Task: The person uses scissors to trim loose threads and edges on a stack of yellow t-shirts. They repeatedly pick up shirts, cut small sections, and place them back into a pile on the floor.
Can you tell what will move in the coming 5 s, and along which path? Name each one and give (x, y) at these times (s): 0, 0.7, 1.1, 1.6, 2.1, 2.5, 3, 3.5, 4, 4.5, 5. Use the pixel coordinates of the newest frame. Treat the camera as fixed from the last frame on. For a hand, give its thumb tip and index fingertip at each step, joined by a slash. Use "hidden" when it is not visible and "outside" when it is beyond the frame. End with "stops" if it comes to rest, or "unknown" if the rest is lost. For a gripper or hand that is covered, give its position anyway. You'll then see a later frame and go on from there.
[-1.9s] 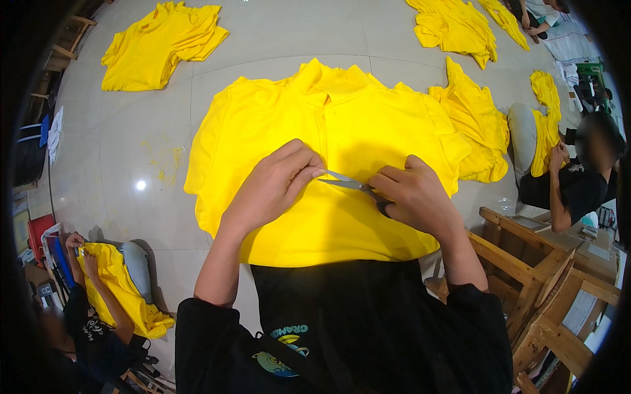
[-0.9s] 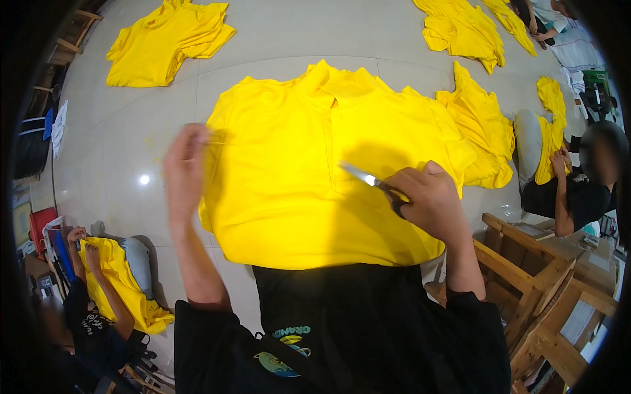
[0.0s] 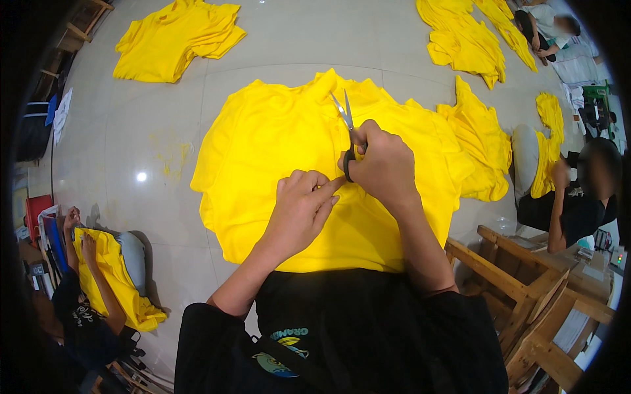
black-handled scissors: (351, 136) (402, 148) (405, 154) (409, 160) (412, 163) (375, 184) (384, 169) (382, 180) (374, 174) (374, 173) (385, 175)
left hand: (332, 201)/(339, 186) (334, 181)/(335, 173) (350, 196)/(362, 185) (340, 189)/(343, 173) (350, 168)/(348, 157) (343, 155)/(338, 154) (340, 151)/(333, 153) (340, 152)/(332, 155) (341, 151)/(335, 154) (340, 150)/(334, 153) (338, 162)/(330, 165)
right hand: (346, 158)/(362, 147) (382, 163)/(390, 158) (381, 164)/(391, 159) (384, 168)/(398, 168) (386, 168)/(403, 167) (348, 185)/(366, 166) (387, 192)/(389, 169) (401, 195)/(393, 184) (391, 184)/(390, 183) (392, 183)/(387, 179) (401, 189)/(396, 176)

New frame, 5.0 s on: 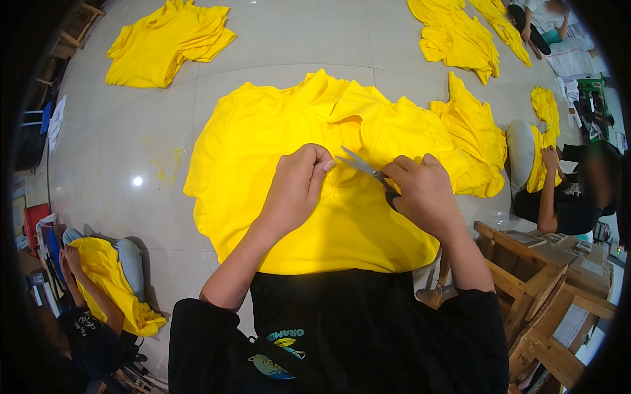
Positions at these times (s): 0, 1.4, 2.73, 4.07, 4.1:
black-handled scissors: (378, 175) (377, 200) (368, 200) (398, 163) (399, 158)
left hand: (329, 164)/(321, 166) (323, 176)/(327, 179) (345, 171)/(342, 167) (197, 159)/(191, 149) (225, 155)/(221, 144)
right hand: (394, 189)/(388, 176) (357, 212)/(374, 203) (382, 218)/(372, 192) (379, 177)/(397, 168) (378, 174)/(395, 166)

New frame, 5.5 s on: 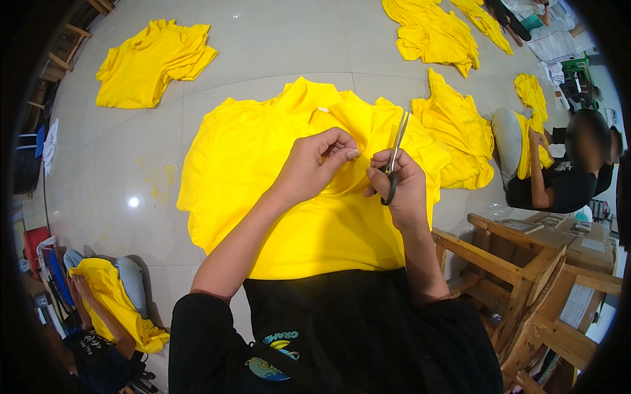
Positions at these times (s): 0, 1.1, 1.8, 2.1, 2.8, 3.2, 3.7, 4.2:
black-handled scissors: (392, 161) (378, 188) (378, 180) (379, 179) (377, 180) (383, 181) (411, 172) (359, 173)
left hand: (353, 153)/(350, 153) (358, 155)/(356, 154) (360, 155)/(358, 157) (360, 157)/(358, 159) (358, 157)/(356, 159) (346, 144)/(349, 147) (126, 177)/(121, 174) (338, 140)/(333, 125)
right hand: (367, 168)/(374, 158) (362, 210)/(361, 201) (363, 198)/(362, 194) (365, 197)/(363, 194) (365, 198)/(364, 196) (372, 201)/(368, 200) (389, 189)/(391, 176) (337, 195)/(346, 179)

